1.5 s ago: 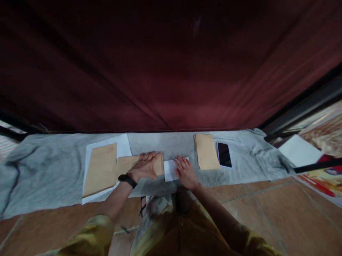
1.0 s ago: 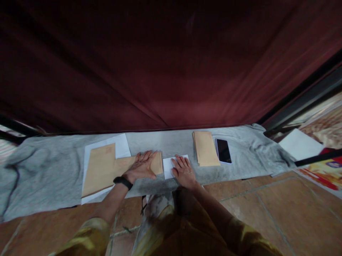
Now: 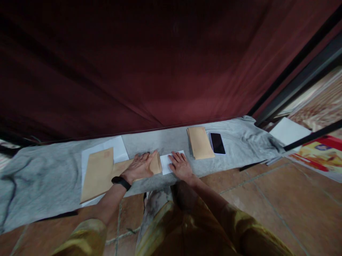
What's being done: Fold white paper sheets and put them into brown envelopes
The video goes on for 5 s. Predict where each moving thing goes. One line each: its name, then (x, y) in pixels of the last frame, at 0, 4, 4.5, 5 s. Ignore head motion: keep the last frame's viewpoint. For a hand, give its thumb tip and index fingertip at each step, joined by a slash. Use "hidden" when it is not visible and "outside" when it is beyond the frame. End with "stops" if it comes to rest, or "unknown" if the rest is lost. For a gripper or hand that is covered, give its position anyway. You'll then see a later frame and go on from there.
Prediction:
brown envelope: (137, 167) (171, 187) (163, 187) (156, 184)
left hand: (150, 173)/(156, 151) (173, 200)/(186, 179) (166, 199)/(174, 175) (159, 191)/(164, 169)

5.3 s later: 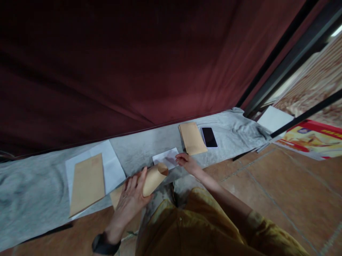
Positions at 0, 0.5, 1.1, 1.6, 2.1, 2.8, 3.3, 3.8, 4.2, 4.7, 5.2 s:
brown envelope: (140, 185) (133, 196) (134, 194) (133, 193) (139, 189) (138, 187) (144, 184) (147, 181) (148, 179) (152, 164) (150, 154)
folded white paper sheet: (167, 159) (166, 160) (164, 163) (164, 164) (178, 159) (177, 174) (171, 176) (169, 175) (170, 173) (172, 164) (168, 160)
left hand: (147, 190)/(146, 169) (142, 198)/(130, 180) (144, 199)/(131, 180) (143, 199)/(128, 180) (145, 199)/(130, 177) (148, 193)/(146, 173) (153, 192)/(152, 172) (154, 189)/(154, 170) (155, 187)/(158, 168) (158, 182)/(143, 165) (171, 170)/(166, 167)
right hand: (178, 160)/(174, 159) (172, 162)/(177, 151) (176, 160)/(177, 152) (175, 161)/(176, 158) (188, 161)/(186, 158) (189, 169)/(183, 168) (178, 173)/(172, 173) (173, 172)/(172, 174) (172, 174)/(170, 174) (172, 164)/(170, 164) (168, 159)/(168, 160)

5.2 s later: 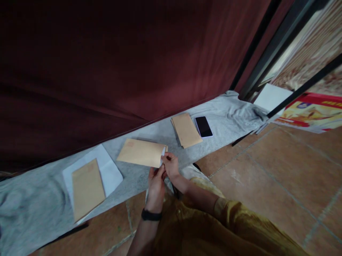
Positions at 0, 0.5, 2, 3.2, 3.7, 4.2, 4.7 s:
folded white paper sheet: (162, 156) (158, 159) (154, 168) hidden hidden hidden hidden
left hand: (165, 166)/(160, 163) (157, 167)/(151, 163) (149, 172)/(149, 164) (151, 173)/(151, 166) (150, 173)/(150, 168) (149, 172)/(150, 170) (148, 175)/(150, 172)
right hand: (162, 155)/(162, 156) (157, 157)/(159, 160) (161, 165)/(154, 162) (161, 165)/(156, 163) (162, 165)/(157, 164) stops

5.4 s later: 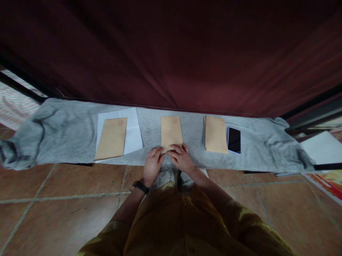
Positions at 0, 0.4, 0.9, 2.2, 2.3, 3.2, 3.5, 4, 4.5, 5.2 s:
left hand: (164, 155)/(165, 150) (164, 155)/(165, 150) (165, 155)/(166, 152) (173, 161)/(176, 152) (174, 161)/(176, 152) (172, 161)/(173, 151) (169, 161)/(169, 152) (178, 159)/(179, 149) (177, 141)/(174, 132) (173, 144)/(172, 136)
right hand: (171, 157)/(166, 154) (171, 157)/(166, 153) (174, 156)/(170, 151) (178, 149)/(177, 149) (179, 149)/(177, 149) (175, 160)/(176, 151) (179, 159)/(180, 150) stops

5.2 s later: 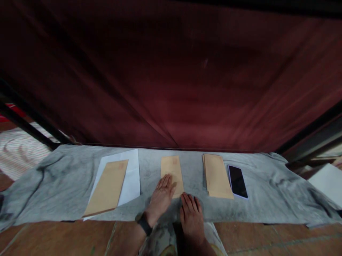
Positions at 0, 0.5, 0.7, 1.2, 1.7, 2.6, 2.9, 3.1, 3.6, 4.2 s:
left hand: (174, 190)/(173, 179) (175, 213)/(177, 199) (174, 215)/(176, 199) (171, 215)/(173, 199) (170, 214)/(172, 199) (172, 214)/(169, 198) (172, 214)/(169, 198) (172, 214)/(172, 198) (174, 216)/(169, 198) (175, 223)/(177, 201)
right hand: (184, 208)/(180, 196) (183, 208)/(179, 195) (181, 210)/(174, 197) (176, 211)/(173, 197) (176, 210)/(174, 197) (177, 210)/(178, 196) (180, 210)/(180, 196) (177, 209)/(176, 196) (179, 210)/(178, 196) (181, 210)/(178, 197)

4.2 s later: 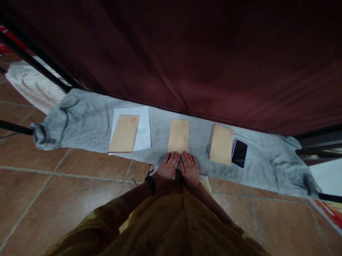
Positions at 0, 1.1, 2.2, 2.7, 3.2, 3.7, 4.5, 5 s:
brown envelope: (178, 137) (178, 137) (178, 137) (179, 136) (178, 135) (184, 132) stops
left hand: (176, 170)/(180, 157) (175, 168)/(175, 155) (173, 163)/(176, 155) (171, 151)/(169, 145) (177, 151)/(174, 150) (180, 151)/(177, 147) (179, 152)/(179, 152) (180, 153)/(179, 155)
right hand: (182, 164)/(182, 154) (181, 163)/(182, 154) (178, 164)/(179, 154) (178, 164)/(180, 154) (179, 164)/(179, 154) (186, 152)/(184, 151) (189, 153)/(188, 154) (186, 152)/(184, 154)

